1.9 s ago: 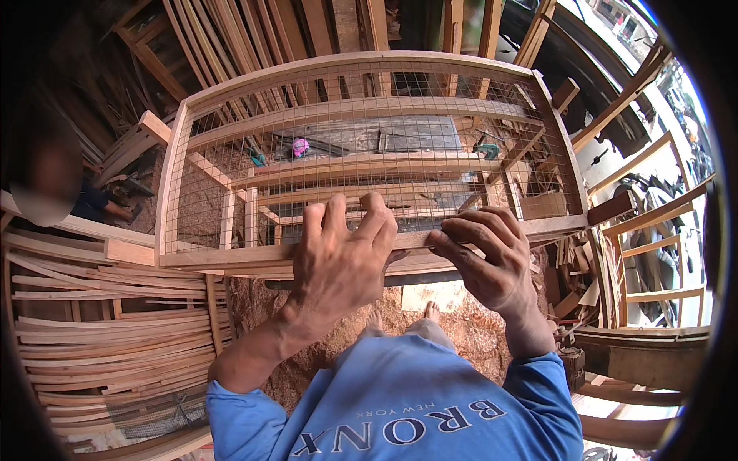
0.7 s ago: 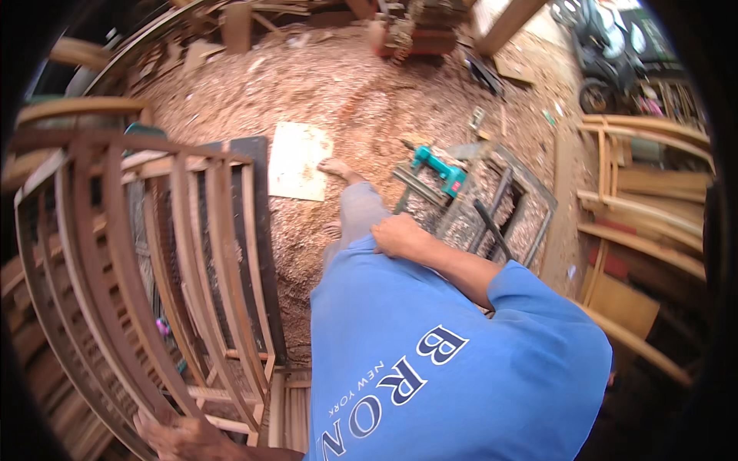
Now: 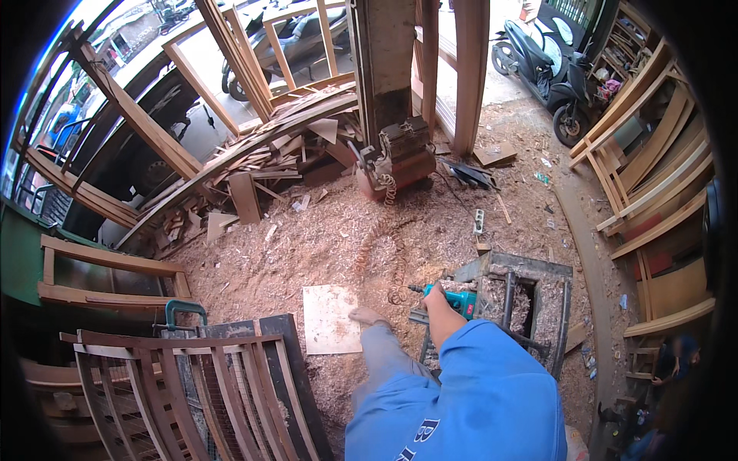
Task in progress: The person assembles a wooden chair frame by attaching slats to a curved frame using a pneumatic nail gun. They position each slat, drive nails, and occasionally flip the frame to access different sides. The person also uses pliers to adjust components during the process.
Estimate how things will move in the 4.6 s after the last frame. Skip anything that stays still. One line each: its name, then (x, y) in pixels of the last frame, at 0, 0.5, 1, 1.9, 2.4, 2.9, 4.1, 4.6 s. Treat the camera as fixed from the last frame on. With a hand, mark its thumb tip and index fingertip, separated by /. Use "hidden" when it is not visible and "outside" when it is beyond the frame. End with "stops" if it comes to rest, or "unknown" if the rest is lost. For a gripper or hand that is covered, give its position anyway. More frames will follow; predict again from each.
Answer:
teal pneumatic nail gun: (451, 303) (438, 293) (326, 193) hidden (81, 403) (269, 327) (314, 352) (318, 347)
right hand: (441, 282)/(432, 292) (429, 289)/(433, 293) (358, 213)/(348, 204) outside (116, 425)/(108, 394) (299, 319)/(285, 303) (335, 340)/(335, 325) (343, 337)/(340, 321)

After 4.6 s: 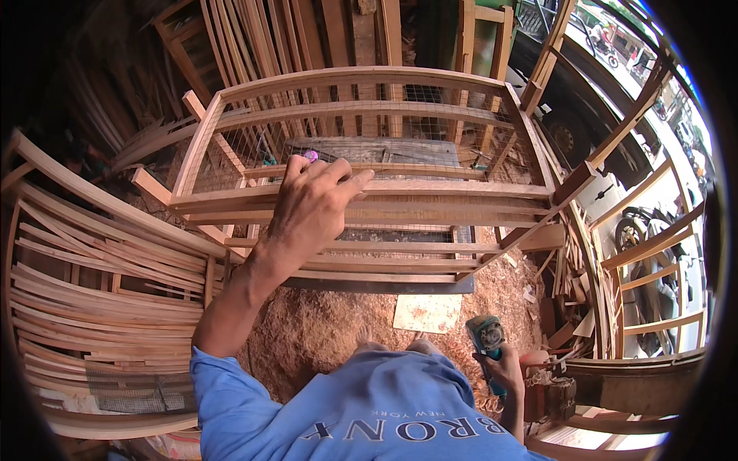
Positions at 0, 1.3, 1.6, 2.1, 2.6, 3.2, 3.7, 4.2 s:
teal pneumatic nail gun: (487, 345) (475, 339) (473, 339) (479, 330) (437, 301) (406, 236) (394, 227) (394, 227)
thin wooden slat: (371, 187) (372, 193) (374, 195) (376, 203) (378, 198) (370, 201) stops
left hand: (341, 191)/(364, 175) (341, 195)/(374, 181) (336, 199)/(366, 185) (340, 206)/(363, 188) (345, 207)/(365, 188) (348, 205)/(369, 190) (346, 209)/(370, 192) (353, 203)/(368, 192)
right hand: (476, 357)/(484, 354) (466, 354)/(475, 351) (464, 353)/(474, 352) (474, 345)/(477, 343) (431, 329)/(434, 299) (396, 254)/(395, 234) (379, 317)/(377, 291) (396, 220)/(391, 172)

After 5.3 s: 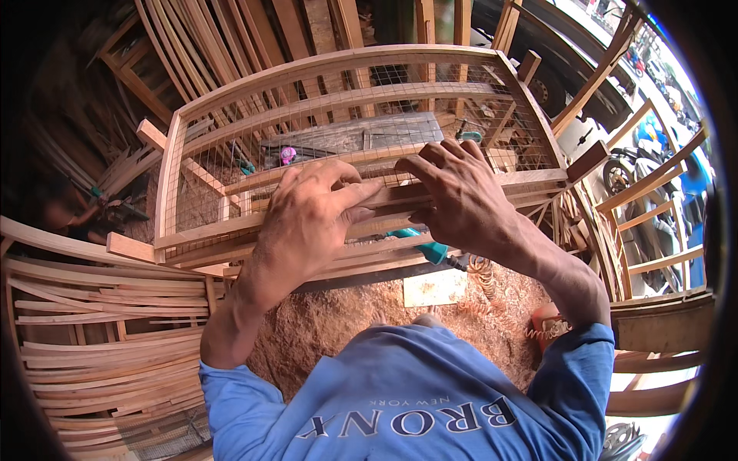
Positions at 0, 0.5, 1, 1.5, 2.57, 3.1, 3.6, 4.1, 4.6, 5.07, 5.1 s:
teal pneumatic nail gun: (413, 234) (413, 234) (413, 234) (413, 234) (413, 234) (413, 234) (413, 234) (413, 234) (408, 231) (451, 300) (456, 307)
thin wooden slat: (383, 197) (386, 200) (389, 196) (388, 208) (394, 213) (396, 206) stops
left hand: (356, 211)/(371, 187) (356, 216)/(375, 190) (378, 209)/(378, 187) (365, 218)/(374, 199) (365, 218)/(381, 205) (364, 216)/(377, 205) (363, 219)/(371, 209) (358, 216)/(368, 208) stops
right hand: (418, 209)/(408, 168) (420, 211)/(409, 167) (419, 209)/(405, 165) (417, 210)/(407, 168) (420, 220)/(407, 176) (418, 211)/(406, 166) (424, 222)/(410, 158) (428, 266)/(431, 259) (410, 243)/(404, 220) (462, 303)/(450, 281) (467, 306)/(458, 284)

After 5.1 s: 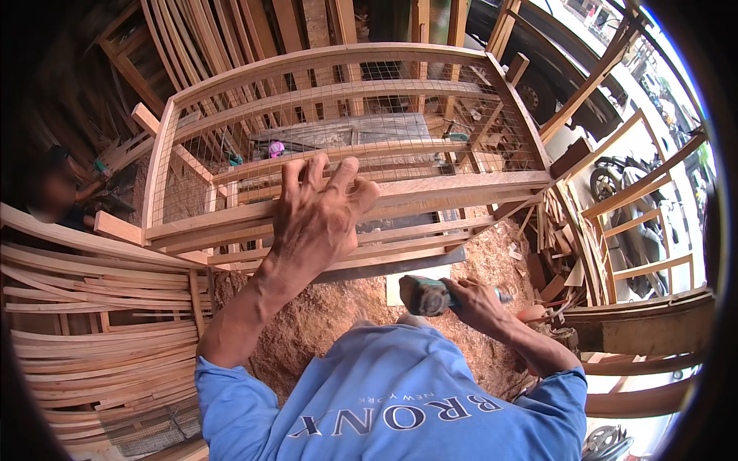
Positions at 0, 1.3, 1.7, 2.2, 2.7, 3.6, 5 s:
teal pneumatic nail gun: (438, 296) (476, 133) (542, 131) (515, 301) (458, 321) (382, 280) (329, 324)
thin wooden slat: (381, 190) (381, 186) (381, 186) (332, 197) (269, 202) (304, 200) (288, 206)
left hand: (338, 204)/(354, 196) (360, 196)/(360, 189) (348, 198)/(359, 189) (331, 233)/(323, 194) (181, 242)/(170, 212) (193, 237)/(177, 204) (224, 231)/(212, 213)
right hand: (449, 301)/(441, 279) (491, 156)/(507, 131) (543, 169)/(555, 146) (516, 319)/(516, 290) (468, 323)/(472, 306) (414, 305)/(405, 275) (387, 340)/(396, 312)

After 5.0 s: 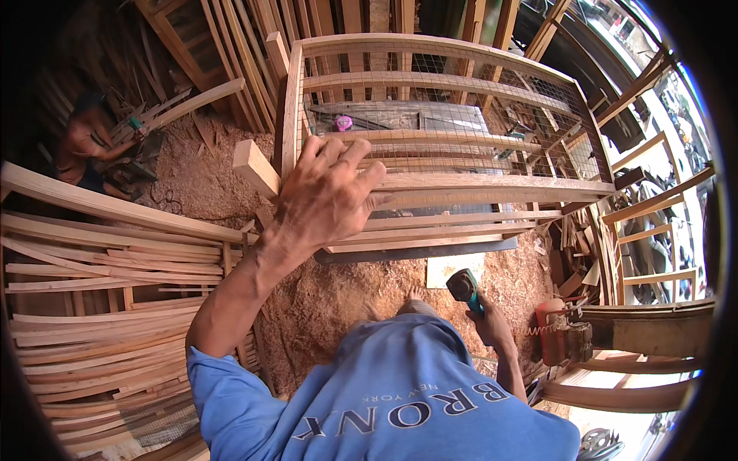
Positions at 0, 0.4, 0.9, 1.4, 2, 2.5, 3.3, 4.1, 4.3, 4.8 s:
teal pneumatic nail gun: (467, 293) (469, 292) (529, 276) (498, 132) (510, 123) (588, 136) (483, 135) (445, 122) (442, 116) (437, 114)
thin wooden slat: (467, 181) (470, 182) (469, 177) (462, 171) (463, 169) (473, 174) (453, 155) (428, 165) stops
left hand: (378, 196)/(369, 175) (375, 193)/(371, 171) (374, 188)/(374, 169) (385, 186)/(376, 168) (381, 184)/(372, 168) (366, 192)/(376, 160) (301, 170)/(321, 147) (322, 160)/(332, 158) (322, 161)/(333, 158) (320, 166)/(331, 158)
right hand: (470, 314)/(477, 288) (472, 314)/(477, 290) (529, 299)/(531, 284) (473, 154)/(493, 148) (497, 134)/(508, 129) (586, 159)/(592, 144) (468, 169)/(490, 146) (419, 149)/(445, 128) (413, 137)/(438, 119) (414, 132)/(437, 119)

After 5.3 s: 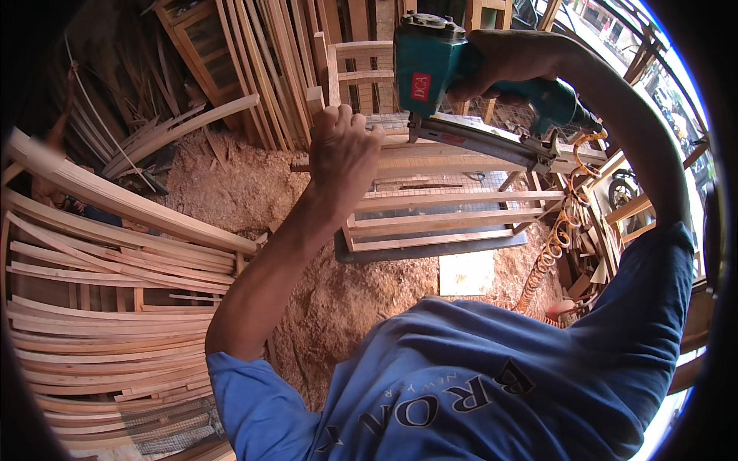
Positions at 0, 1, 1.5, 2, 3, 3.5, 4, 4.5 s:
teal pneumatic nail gun: (466, 89) (638, 146) (625, 178) (588, 127) (571, 113) (579, 108) (612, 137) (647, 194)
thin wooden slat: (450, 150) (495, 149) (507, 146) (504, 142) (502, 144) (500, 143) (505, 142) (541, 145)
left hand: (359, 145)/(370, 135) (366, 161)/(377, 124) (499, 160)/(495, 128) (483, 151)/(494, 126) (487, 138)/(492, 129) (478, 143)/(491, 127) (482, 147)/(492, 125) (529, 155)/(532, 126)
right hand: (452, 101)/(468, 91) (634, 154)/(638, 144) (627, 203)/(626, 186) (585, 144)/(587, 135) (566, 132)/(568, 122) (576, 120)/(578, 112) (612, 150)/(612, 145) (647, 219)/(651, 204)

